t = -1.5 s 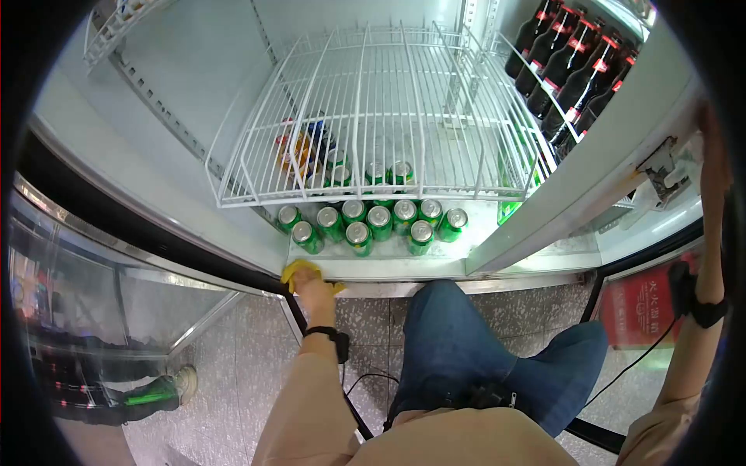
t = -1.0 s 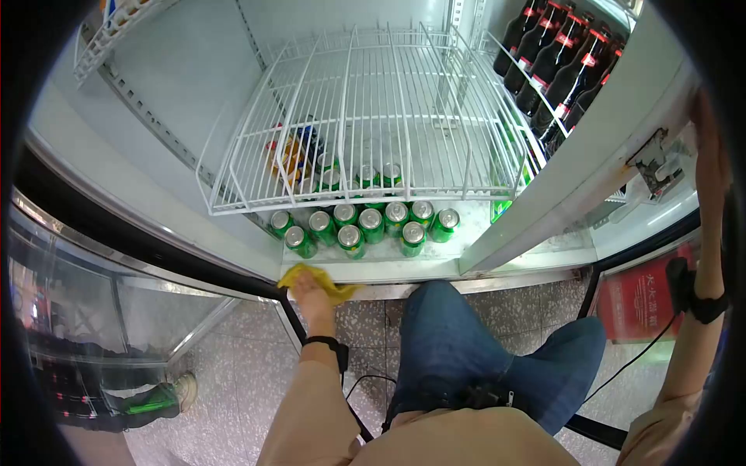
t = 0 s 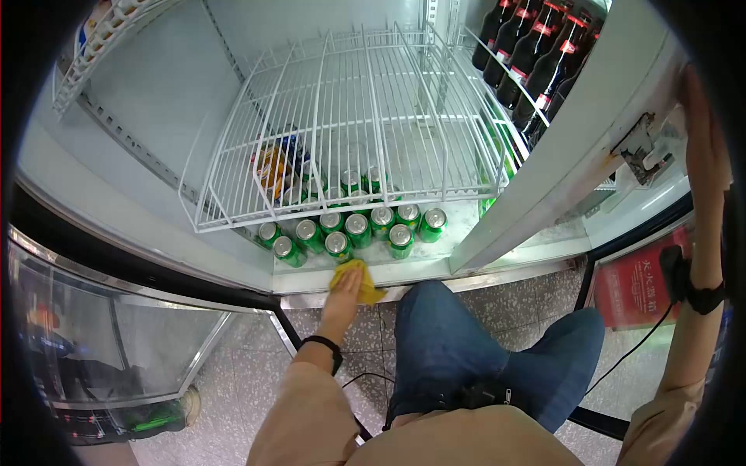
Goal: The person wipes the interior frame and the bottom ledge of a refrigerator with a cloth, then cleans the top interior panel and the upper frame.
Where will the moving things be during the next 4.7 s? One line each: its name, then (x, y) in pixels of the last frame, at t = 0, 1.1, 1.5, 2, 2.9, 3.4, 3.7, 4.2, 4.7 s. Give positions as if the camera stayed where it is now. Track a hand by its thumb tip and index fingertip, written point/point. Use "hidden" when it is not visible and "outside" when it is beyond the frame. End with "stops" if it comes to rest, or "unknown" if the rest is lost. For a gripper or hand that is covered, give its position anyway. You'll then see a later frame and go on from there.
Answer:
yellow cleaning cloth: (357, 281) (412, 265) (413, 265) (412, 264) (285, 289) (294, 289) (295, 283) (269, 274) (272, 285)
clear plastic wrapper: (673, 126) (671, 132) (664, 136) (667, 143) (663, 145) (666, 140) (667, 140) (668, 144) (662, 214)
left hand: (362, 292)/(367, 272) (436, 283)/(447, 270) (437, 280)/(446, 268) (440, 277)/(446, 263) (293, 297)/(282, 282) (295, 290)/(279, 273) (308, 294)/(291, 278) (259, 267)/(270, 260) (256, 268)/(265, 260)

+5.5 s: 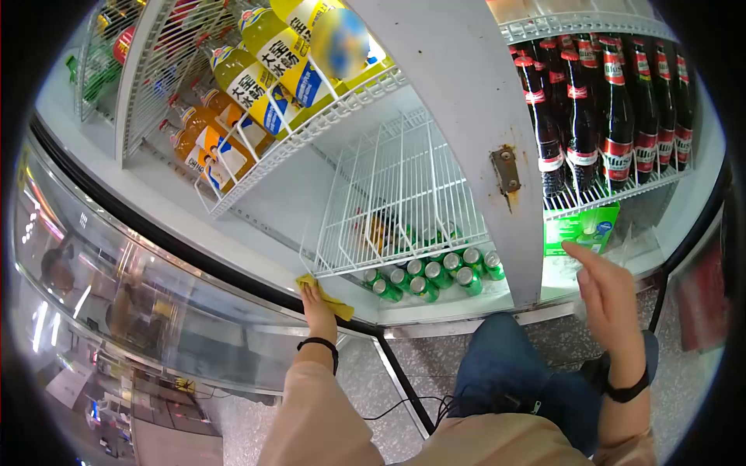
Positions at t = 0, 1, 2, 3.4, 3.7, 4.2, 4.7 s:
yellow cleaning cloth: (324, 298) (246, 248) (197, 216) (418, 318) (401, 315) (427, 308) (454, 301)
clear plastic wrapper: (589, 305) hidden hidden (527, 351) stops
left hand: (327, 305)/(315, 284) (252, 253)/(240, 247) (204, 226)/(192, 221) (432, 323)/(428, 311) (421, 326)/(415, 311) (438, 326)/(440, 308) (457, 321)/(466, 304)
right hand: (582, 274)/(571, 248) (576, 320)/(571, 306) (575, 313)/(570, 303) (542, 338)/(541, 332) (546, 341)/(544, 336) (548, 343)/(547, 337) (547, 351)/(546, 345)

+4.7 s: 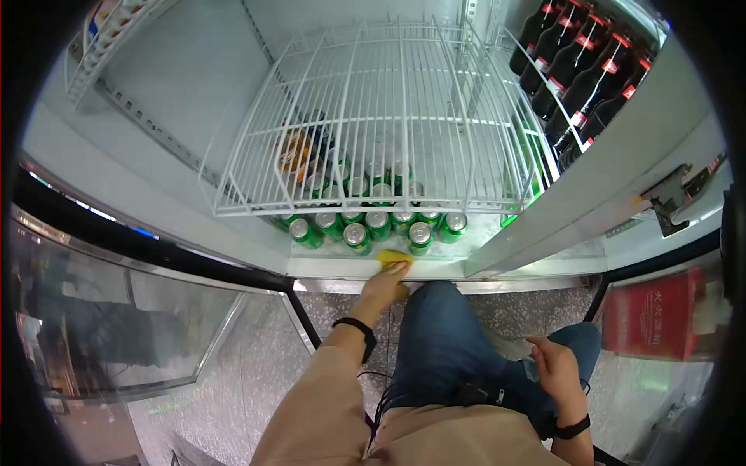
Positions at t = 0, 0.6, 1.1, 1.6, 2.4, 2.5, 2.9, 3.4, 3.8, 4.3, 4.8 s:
yellow cleaning cloth: (394, 260) (448, 254) (436, 254) (453, 254) (452, 272) (449, 265) (411, 265) (428, 313) (451, 380) hidden hidden
clear plastic wrapper: (516, 351) (514, 357) (517, 351) (520, 343) (517, 350) (518, 351) (512, 345) (595, 354) (679, 384) hidden hidden
left hand: (395, 284)/(408, 265) (444, 279)/(461, 265) (434, 272)/(444, 262) (452, 276)/(462, 257) (442, 292)/(452, 284) (446, 287)/(459, 276) (405, 280)/(414, 264) (322, 309)/(312, 305) (453, 375)/(454, 359) unknown
right hand: (536, 350)/(532, 342) (530, 362)/(526, 352) (537, 364)/(534, 354) (538, 364)/(536, 356) (536, 363)/(534, 355) (539, 360)/(537, 352) (535, 360)/(532, 353) (613, 326)/(610, 315) unknown

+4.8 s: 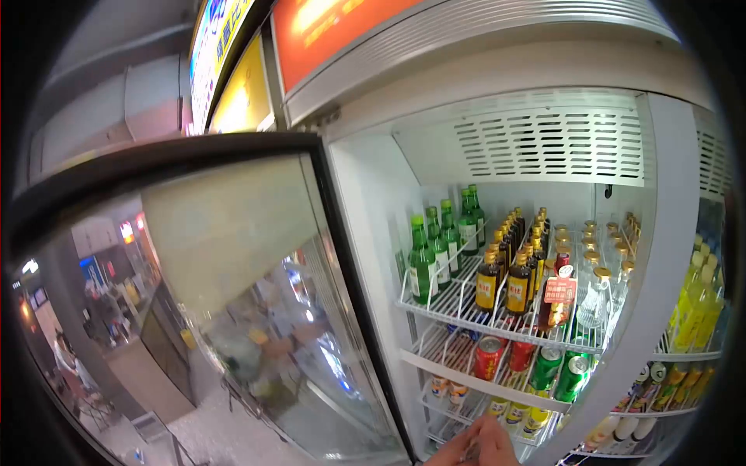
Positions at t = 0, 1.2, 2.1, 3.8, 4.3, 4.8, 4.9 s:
yellow cleaning cloth: hidden (356, 410) (349, 404) hidden hidden (352, 391) (352, 390)
clear plastic wrapper: hidden (304, 410) (321, 399) hidden hidden hidden hidden
left hand: (485, 461)/(486, 423) (314, 407)/(332, 397) (338, 401)/(332, 390) unknown
right hand: (488, 423)/(480, 432) (402, 397)/(399, 396) (367, 395)/(351, 391) unknown

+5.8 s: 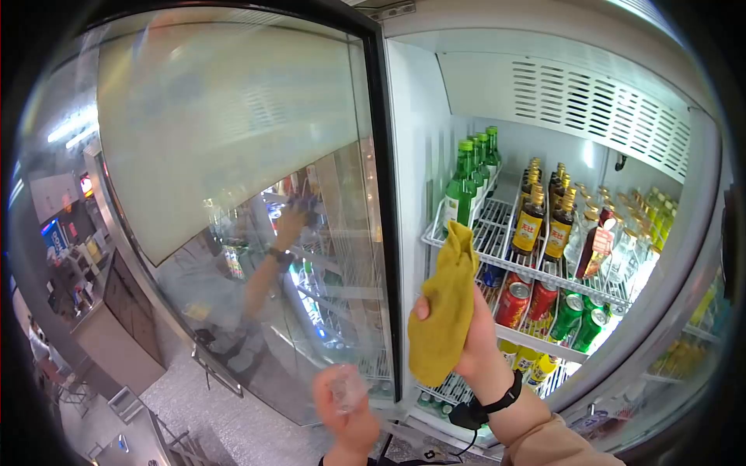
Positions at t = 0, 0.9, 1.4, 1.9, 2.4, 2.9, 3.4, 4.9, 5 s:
yellow cleaning cloth: (443, 305) (405, 370) (415, 224) (414, 91) (410, 18) (505, 7) (401, 38) hidden (416, 162)
clear plastic wrapper: (346, 390) hidden hidden hidden hidden hidden hidden hidden (400, 361)
left hand: (354, 381)/(341, 366) (389, 394)/(384, 375) unknown
right hand: (464, 280)/(435, 289) (413, 392)/(384, 330) unknown

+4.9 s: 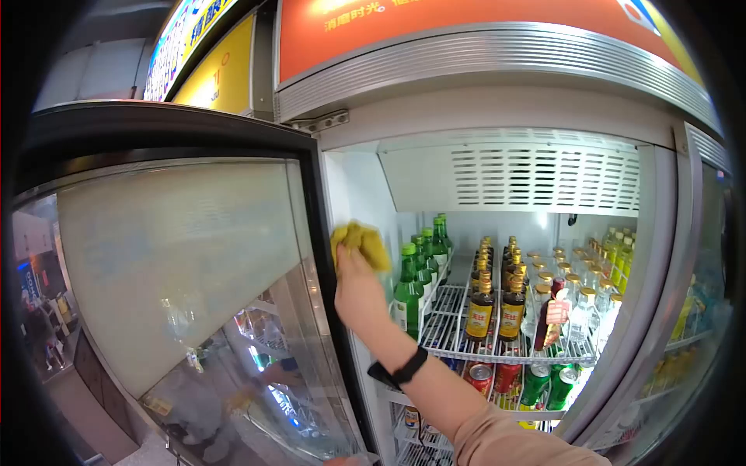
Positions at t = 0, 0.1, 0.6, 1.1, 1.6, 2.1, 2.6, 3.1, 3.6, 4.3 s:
yellow cleaning cloth: hidden (358, 274) (342, 246) (360, 349) (372, 384) (374, 389) (371, 402) (375, 407) (396, 449) (479, 446)
clear plastic wrapper: hidden (358, 458) outside outside outside outside outside (387, 462) outside hidden

